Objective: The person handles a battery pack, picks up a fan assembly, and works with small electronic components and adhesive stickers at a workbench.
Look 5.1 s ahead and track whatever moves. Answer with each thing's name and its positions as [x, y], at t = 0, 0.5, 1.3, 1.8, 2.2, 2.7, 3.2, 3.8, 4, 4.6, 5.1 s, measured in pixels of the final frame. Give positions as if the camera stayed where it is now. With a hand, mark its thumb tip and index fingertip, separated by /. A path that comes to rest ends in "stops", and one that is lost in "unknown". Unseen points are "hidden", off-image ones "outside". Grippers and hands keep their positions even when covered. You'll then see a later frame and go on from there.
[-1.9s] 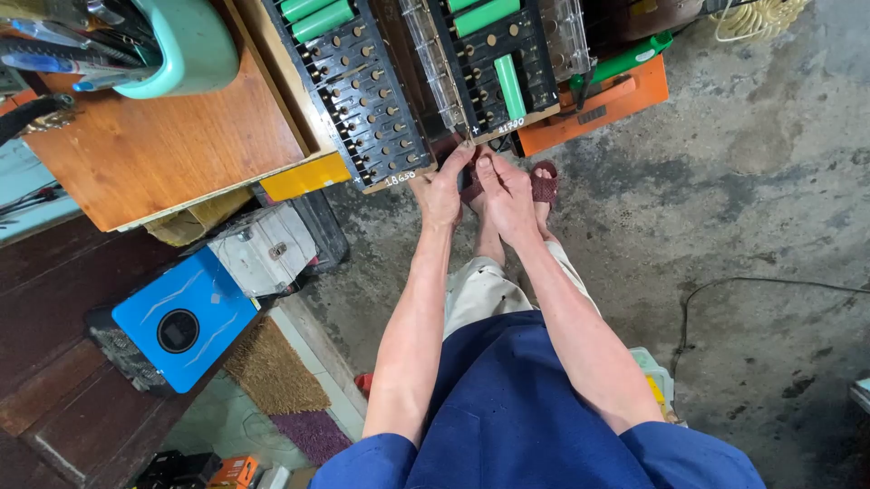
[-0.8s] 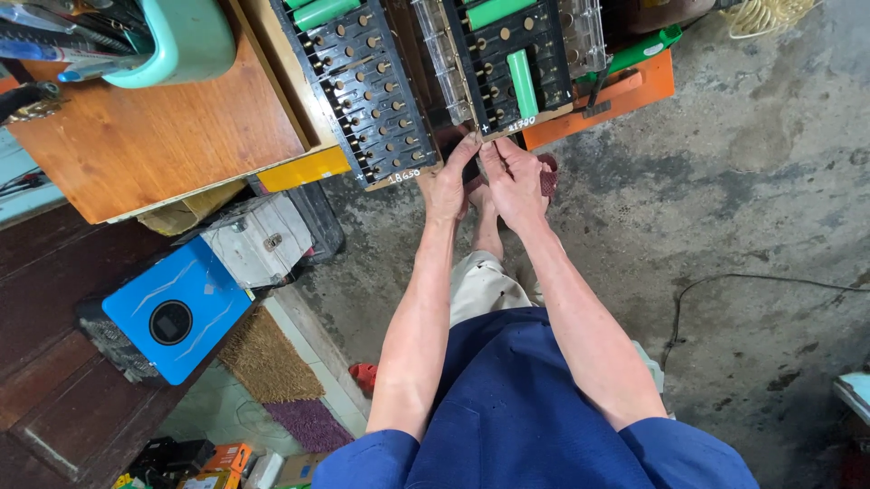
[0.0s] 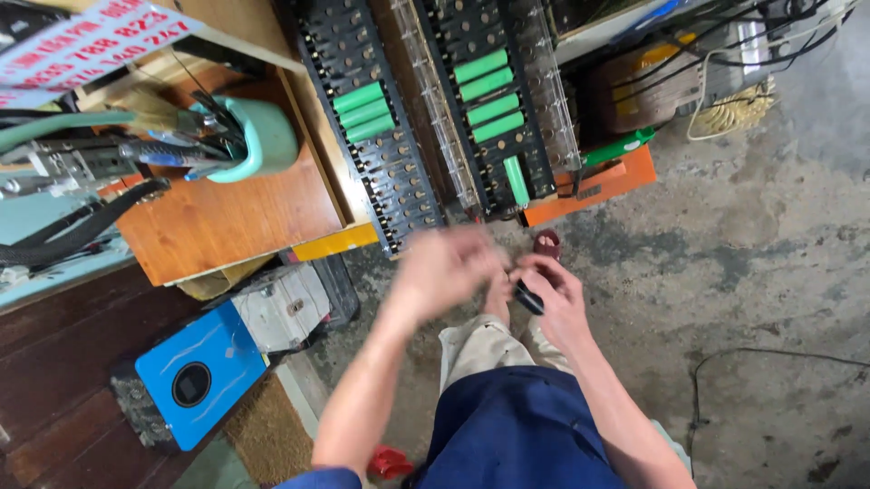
wooden box with black fan and red knob: hidden outside [432, 58] [447, 91] [438, 99] [433, 97] [436, 91] [442, 106] [443, 108] [434, 109] [430, 107]
black plastic battery casing: [529, 296] [561, 328] hidden hidden hidden hidden hidden hidden hidden hidden hidden
left hand: [506, 259]/[494, 269] [449, 9]/outside [492, 116]/[370, 72] [396, 150]/[363, 96] [380, 158]/[365, 120] [384, 165]/[363, 128] [395, 177]/[376, 152] [407, 191]/[387, 169] [405, 190]/[386, 169] [400, 175]/[380, 153] [392, 177]/[373, 155]
right hand: [522, 274]/[519, 262] [557, 309]/[554, 300] [469, 122]/[467, 80] [467, 149]/[479, 89] [485, 155]/[470, 97] [481, 144]/[461, 92] [474, 132]/[476, 105] [468, 139]/[476, 114] [486, 132]/[479, 115] [466, 119]/[463, 102] [463, 130]/[465, 102]

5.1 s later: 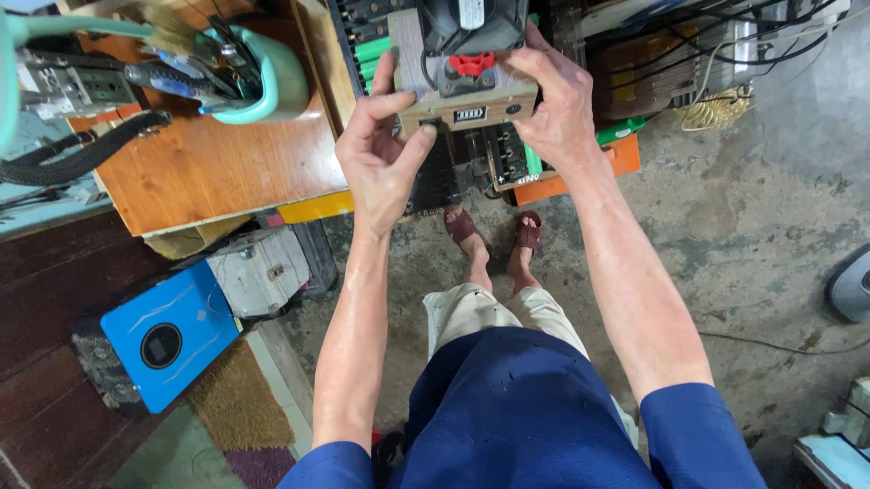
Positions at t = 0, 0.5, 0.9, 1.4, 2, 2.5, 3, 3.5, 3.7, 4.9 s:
wooden box with black fan and red knob: [465, 60] outside outside outside stops
black plastic battery casing: hidden [554, 96] [626, 225] [583, 270] [484, 259] [466, 256] [466, 249] [479, 287] [489, 305] [546, 370]
long black 18650 tray with three green cells: [374, 60] [374, 60] [374, 60] [374, 60] [374, 60] [386, 103] [384, 109] [391, 147] [391, 163] [535, 209]
left hand: [427, 127]/[411, 101] [399, 25]/outside outside outside [399, 174]/[366, 152] [399, 206]/[380, 190] [394, 133]/[375, 92] [420, 179]/[385, 125] [420, 197]/[386, 150] [289, 85]/[217, 92]
right hand: [492, 89]/[502, 57] [507, 98]/[566, 20] [596, 215]/[612, 200] [560, 264]/[568, 254] [475, 227]/[473, 214] [437, 221]/[437, 212] [432, 228]/[427, 210] [440, 274]/[439, 255] [448, 295]/[446, 267] [521, 348]/[520, 309]

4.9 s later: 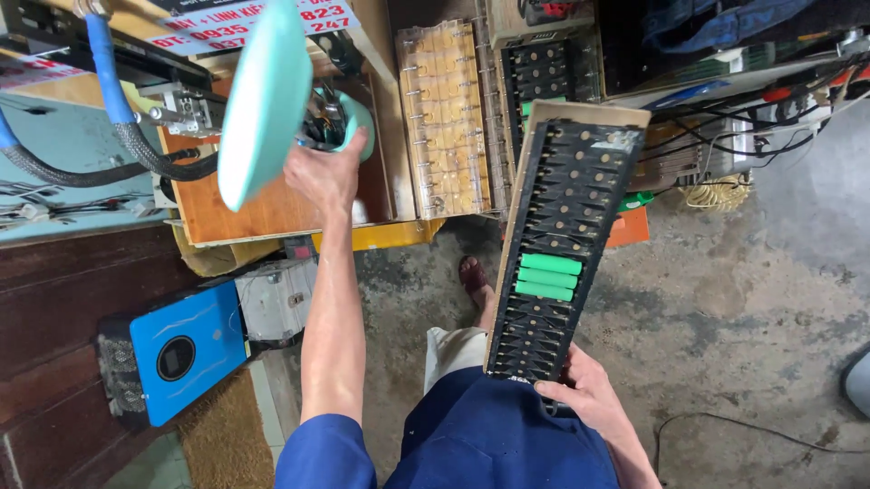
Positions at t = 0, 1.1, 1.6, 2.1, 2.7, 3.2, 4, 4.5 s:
long black 18650 tray with three green cells: [559, 247] [603, 270] [626, 272] [601, 259] [565, 258] [561, 265] [550, 243] [517, 263]
teal cup of tools: [340, 126] hidden outside outside outside outside hidden hidden
teal gooseneck desk lamp: [265, 103] [360, 16] outside outside hidden hidden hidden hidden
left hand: [359, 129]/[300, 128] outside outside [428, 3]/outside outside unknown
right hand: [535, 382]/[535, 345] [559, 395]/[556, 362] [562, 399]/[567, 363] [555, 392]/[556, 360] [547, 394]/[542, 354] [550, 398]/[545, 356] [544, 389]/[537, 353] [529, 397]/[525, 358]

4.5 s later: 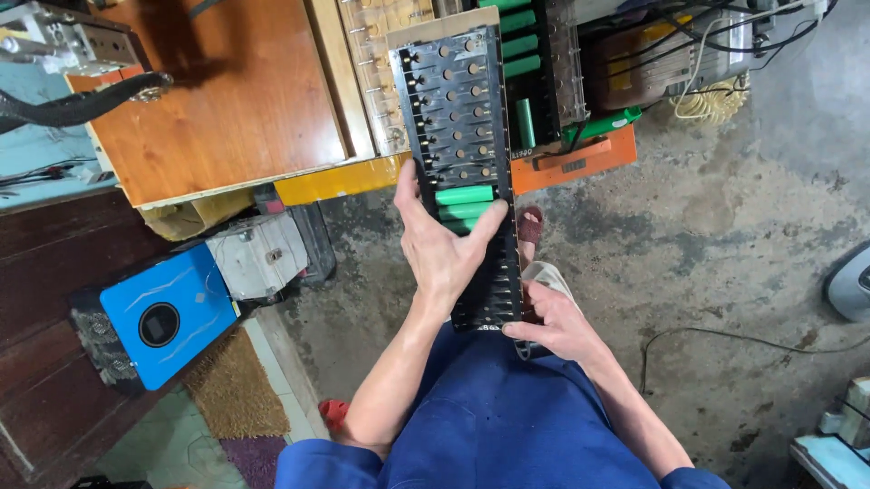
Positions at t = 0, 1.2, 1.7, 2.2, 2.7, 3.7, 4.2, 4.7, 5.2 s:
black plastic battery casing: [530, 348] [690, 395] outside outside outside outside outside outside outside
long black 18650 tray with three green cells: [462, 183] [597, 233] outside outside outside outside outside outside outside
left hand: [502, 209]/[403, 159] [666, 278]/[593, 228] outside outside outside outside outside outside outside
right hand: [502, 329]/[497, 291] [665, 382]/[648, 337] outside outside outside outside outside unknown

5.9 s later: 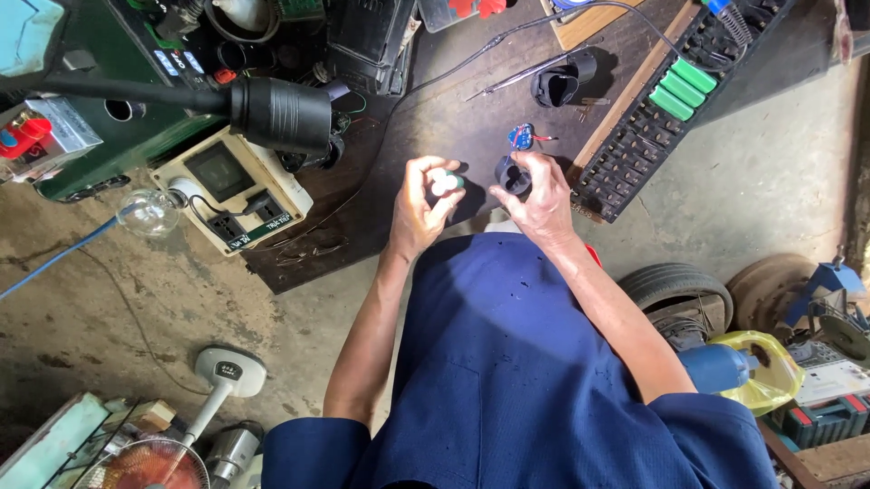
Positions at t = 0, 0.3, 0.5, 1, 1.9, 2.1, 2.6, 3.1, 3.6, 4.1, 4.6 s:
green three-cell battery pack: [446, 183] [444, 188] [435, 176] [459, 190] [457, 164] [461, 158] [461, 158] [461, 158] [461, 158] hidden hidden
left hand: [465, 191]/[446, 160] [451, 193]/[442, 166] [451, 187]/[438, 154] [464, 198]/[458, 158] [469, 172]/[464, 143] [469, 171]/[462, 142] [453, 250]/[426, 227] [169, 456]/[146, 396] outside outside outside
right hand: [488, 189]/[517, 165] [496, 194]/[522, 154] [500, 193]/[525, 153] [519, 197]/[540, 166] [501, 191]/[523, 151] [506, 198]/[530, 157] [495, 268]/[506, 226] [195, 467]/[171, 418] outside outside outside

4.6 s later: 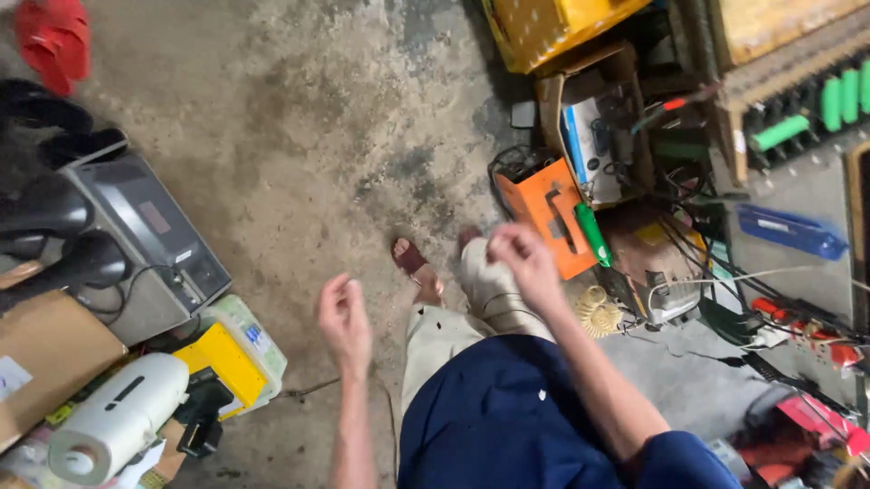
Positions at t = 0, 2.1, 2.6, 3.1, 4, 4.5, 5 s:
clear plastic bag of ring stickers: hidden hidden hidden outside [554, 354] outside outside
left hand: [353, 284]/[350, 274] [374, 137]/[373, 141] [369, 133]/[368, 135] [372, 128]/[371, 128] [584, 346]/[587, 322] outside outside

